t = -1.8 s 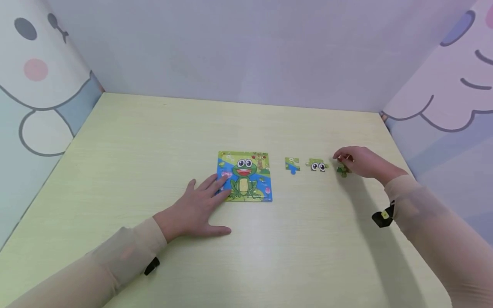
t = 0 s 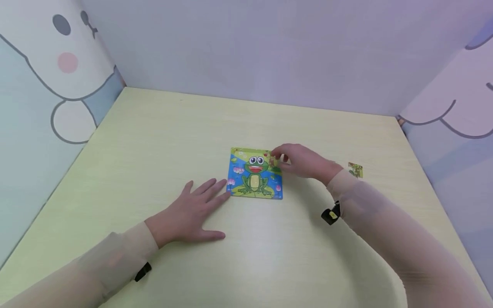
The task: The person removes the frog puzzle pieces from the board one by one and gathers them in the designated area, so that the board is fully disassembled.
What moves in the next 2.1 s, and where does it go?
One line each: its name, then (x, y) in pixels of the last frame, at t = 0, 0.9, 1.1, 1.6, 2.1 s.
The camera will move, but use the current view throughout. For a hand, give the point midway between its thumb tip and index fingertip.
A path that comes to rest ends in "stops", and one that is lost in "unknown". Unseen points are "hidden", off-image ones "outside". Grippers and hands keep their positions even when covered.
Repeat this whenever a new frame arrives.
right hand: (275, 161) (241, 170) stops

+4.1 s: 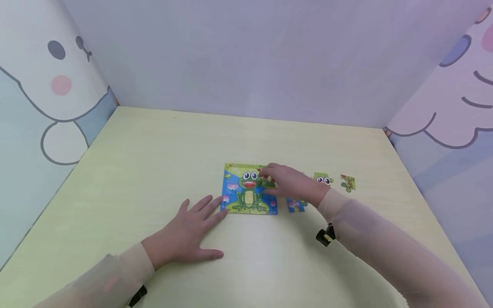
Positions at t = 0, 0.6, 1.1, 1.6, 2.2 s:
right hand: (261, 187) (246, 187) stops

